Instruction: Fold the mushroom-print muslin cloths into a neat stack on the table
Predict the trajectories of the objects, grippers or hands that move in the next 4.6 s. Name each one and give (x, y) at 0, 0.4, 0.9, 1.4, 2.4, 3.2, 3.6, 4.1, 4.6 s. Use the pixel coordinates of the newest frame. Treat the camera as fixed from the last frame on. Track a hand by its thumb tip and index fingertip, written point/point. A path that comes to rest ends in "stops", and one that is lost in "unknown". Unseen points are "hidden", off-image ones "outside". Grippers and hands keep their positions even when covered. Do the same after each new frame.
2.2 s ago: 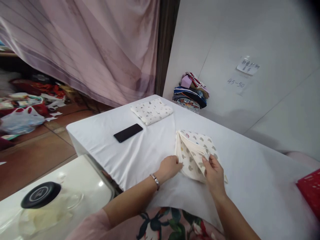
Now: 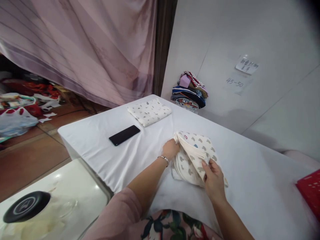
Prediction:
folded mushroom-print muslin cloth: (196, 156) (196, 157) (195, 157) (195, 157) (195, 156) (193, 158) (185, 149) (188, 148) (191, 147)
left hand: (177, 145)/(175, 145) (177, 142)/(175, 142) (176, 140)/(174, 140) (175, 138)/(174, 139) (174, 132)/(174, 133) (181, 143)/(175, 137) (177, 134)/(171, 128) (174, 143)/(171, 134) (170, 149)/(172, 145)
right hand: (203, 162)/(202, 157) (203, 163)/(202, 158) (202, 162)/(203, 158) (200, 164)/(200, 158) (182, 178)/(177, 169) (209, 155)/(209, 152) (205, 148)/(208, 146) (204, 136)/(211, 133) (208, 162)/(205, 157)

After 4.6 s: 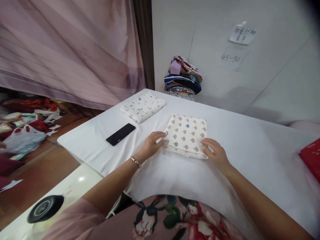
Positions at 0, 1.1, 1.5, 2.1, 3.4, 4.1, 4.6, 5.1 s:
folded mushroom-print muslin cloth: (186, 135) (186, 135) (185, 134) (186, 136) (189, 138) (199, 142) (199, 140) (198, 143)
left hand: (165, 140)/(167, 137) (169, 149)/(171, 146) (169, 147)/(170, 146) (167, 145)/(170, 145) (175, 137)/(170, 134) (188, 139)/(185, 141) (187, 139)/(185, 138) (190, 147)/(187, 142)
right hand: (205, 147)/(201, 143) (199, 156)/(195, 153) (200, 156)/(196, 154) (202, 155)/(196, 154) (204, 135)/(210, 128) (211, 138)/(212, 134) (209, 138)/(209, 135) (209, 134)/(208, 126)

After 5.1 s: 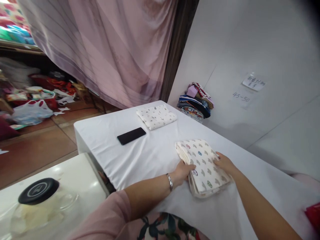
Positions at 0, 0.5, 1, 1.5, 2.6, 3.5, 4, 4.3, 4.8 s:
folded mushroom-print muslin cloth: (202, 166) (204, 165) (199, 165) (201, 165) (202, 159) (203, 155) (215, 159) (191, 169) (186, 167)
left hand: (196, 167)/(193, 162) (196, 167)/(192, 161) (194, 168)/(191, 164) (194, 165)/(191, 162) (196, 178)/(198, 181) (176, 155)/(183, 143) (188, 135)/(192, 121) (186, 138)/(183, 134) (182, 141)/(178, 136)
right hand: (215, 160)/(215, 152) (189, 153)/(185, 148) (204, 148)/(204, 144) (209, 150)/(210, 152) (194, 185)/(193, 168) (216, 177)/(214, 160) (248, 165)/(258, 149) (220, 158)/(222, 152) (209, 158)/(213, 152)

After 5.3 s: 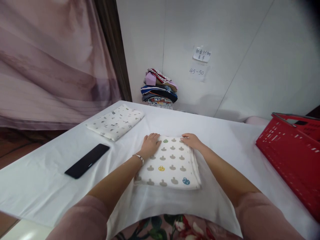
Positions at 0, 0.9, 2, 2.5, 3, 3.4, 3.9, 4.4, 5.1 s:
left hand: (160, 141)/(161, 135) (167, 150)/(168, 143) unknown
right hand: (182, 139)/(181, 136) (192, 141)/(190, 143) (193, 159)/(193, 162) (190, 160)/(191, 162) (191, 166)/(192, 168) (189, 168)/(195, 166) (196, 168)/(198, 167) (192, 163)/(194, 165) (190, 154)/(192, 158)

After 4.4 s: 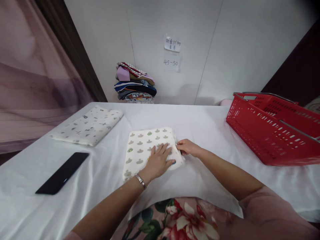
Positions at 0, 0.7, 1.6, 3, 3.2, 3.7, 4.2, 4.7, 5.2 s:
left hand: (173, 160)/(172, 148) (178, 164)/(177, 151) (183, 165)/(180, 152) (176, 168)/(176, 156) (175, 169)/(173, 155) (172, 171)/(171, 156) (165, 162)/(162, 151) (162, 159)/(159, 149) (160, 159)/(157, 149)
right hand: (176, 148)/(178, 149) (174, 141)/(176, 144) (172, 138)/(176, 140) (180, 157)/(184, 159) (182, 157)/(186, 159) (177, 155)/(182, 155) (175, 150)/(180, 153) (175, 147)/(180, 151) (176, 144)/(179, 148)

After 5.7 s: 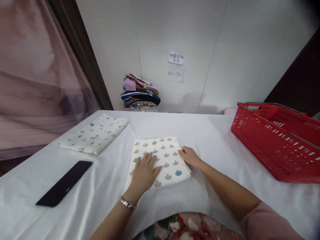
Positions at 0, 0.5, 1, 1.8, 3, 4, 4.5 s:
folded mushroom-print muslin cloth: (158, 162) (157, 162) (157, 162) (160, 161) (160, 160) (153, 157) (157, 157)
left hand: (159, 166)/(156, 157) (157, 165)/(153, 156) (157, 165)/(153, 156) (157, 166)/(154, 157) (143, 152)/(139, 147) unknown
right hand: (179, 151)/(182, 155) (175, 142)/(179, 145) (175, 139)/(177, 143) (176, 137)/(177, 140) (170, 152)/(170, 144) (166, 142)/(166, 137) (171, 153)/(173, 145)

